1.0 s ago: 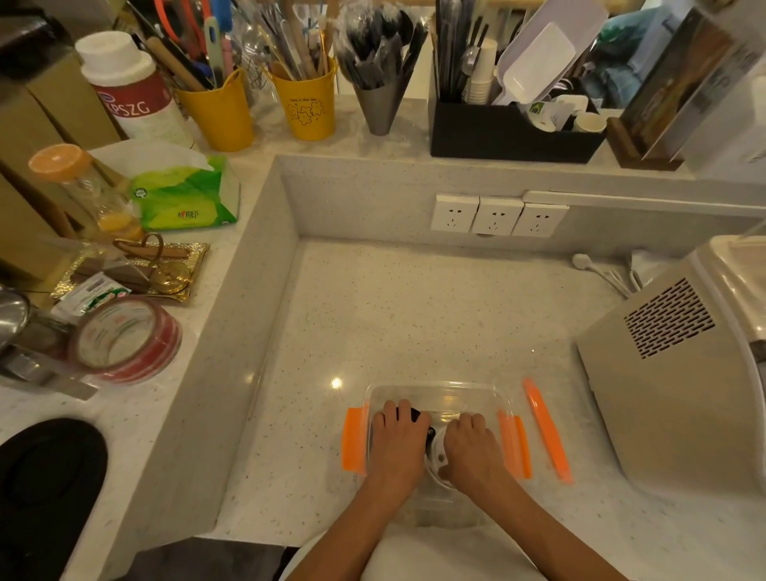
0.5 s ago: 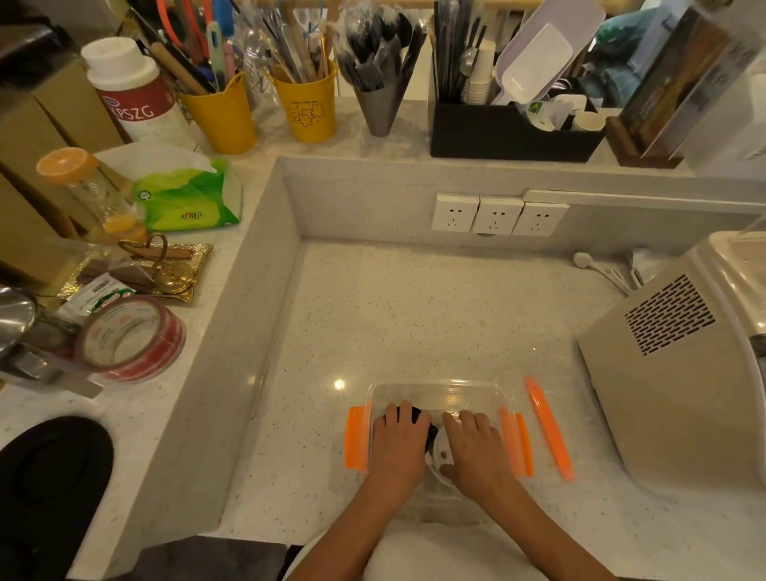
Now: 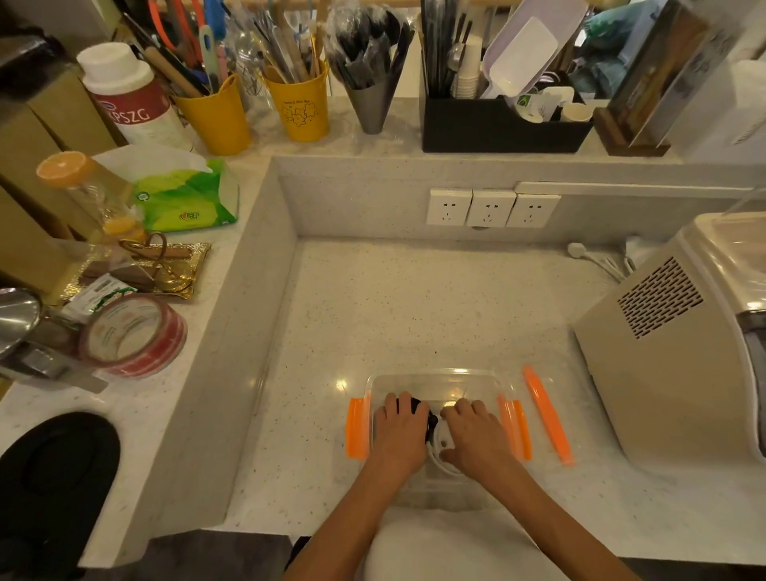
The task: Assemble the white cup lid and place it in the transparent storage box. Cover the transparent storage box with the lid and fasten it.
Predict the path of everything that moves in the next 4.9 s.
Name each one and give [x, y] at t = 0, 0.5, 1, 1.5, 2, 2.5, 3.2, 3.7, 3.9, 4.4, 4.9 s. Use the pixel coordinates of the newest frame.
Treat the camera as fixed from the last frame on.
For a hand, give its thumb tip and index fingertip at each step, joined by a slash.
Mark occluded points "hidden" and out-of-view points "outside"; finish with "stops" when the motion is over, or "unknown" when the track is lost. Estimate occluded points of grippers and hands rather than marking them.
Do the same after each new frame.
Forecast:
transparent storage box with orange latches: [438, 425] [434, 427] [421, 419] [420, 433] [420, 433] [420, 433] [420, 433] [420, 433] [420, 433] [420, 429] [418, 420]
transparent box lid with orange handle: [548, 414] [548, 414] [548, 414] [548, 414] [551, 416] [538, 410] [530, 359] [422, 330] [411, 393] [418, 421] [416, 411]
black cup lid: [423, 418] [394, 422] stops
left hand: [419, 433]/[421, 403] [372, 401]/[372, 374] [356, 397]/[368, 374] [413, 376]/[411, 334] [516, 368]/[513, 348] [510, 360]/[505, 352] [487, 318]/[484, 297] [355, 318]/[347, 301] [341, 390]/[336, 370] [359, 417]/[359, 414] [362, 407]/[348, 389]
right hand: [438, 444]/[442, 409] [506, 420]/[511, 399] [496, 423]/[498, 400] [566, 469]/[568, 451] [557, 490]/[576, 491] [560, 476]/[558, 480] [572, 414]/[583, 409] [495, 329]/[505, 312] [478, 386]/[490, 363] [496, 419]/[496, 391] [484, 406]/[481, 390]

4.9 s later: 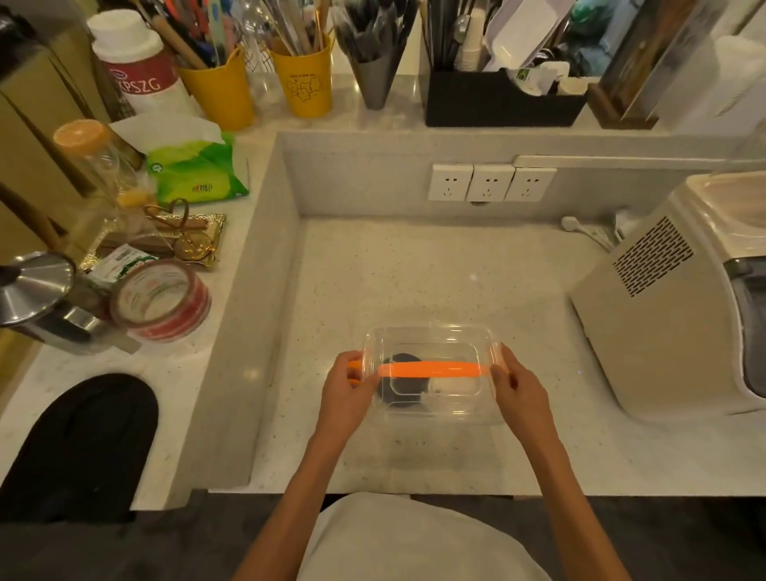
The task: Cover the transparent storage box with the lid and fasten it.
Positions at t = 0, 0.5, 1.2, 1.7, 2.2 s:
transparent storage box with orange latches: [430, 382] [430, 369] [429, 369] [387, 282] [360, 220]
transparent box lid with orange handle: [431, 369] [431, 358] [430, 357] [384, 262] [357, 194]
left hand: [380, 368]/[364, 353] [374, 356]/[372, 361] [430, 424]/[415, 380] [381, 304]/[371, 283] [353, 237]/[346, 217]
right hand: [495, 362]/[490, 349] [491, 352]/[492, 348] [471, 403]/[483, 364] [406, 297]/[427, 271] [373, 225]/[395, 202]

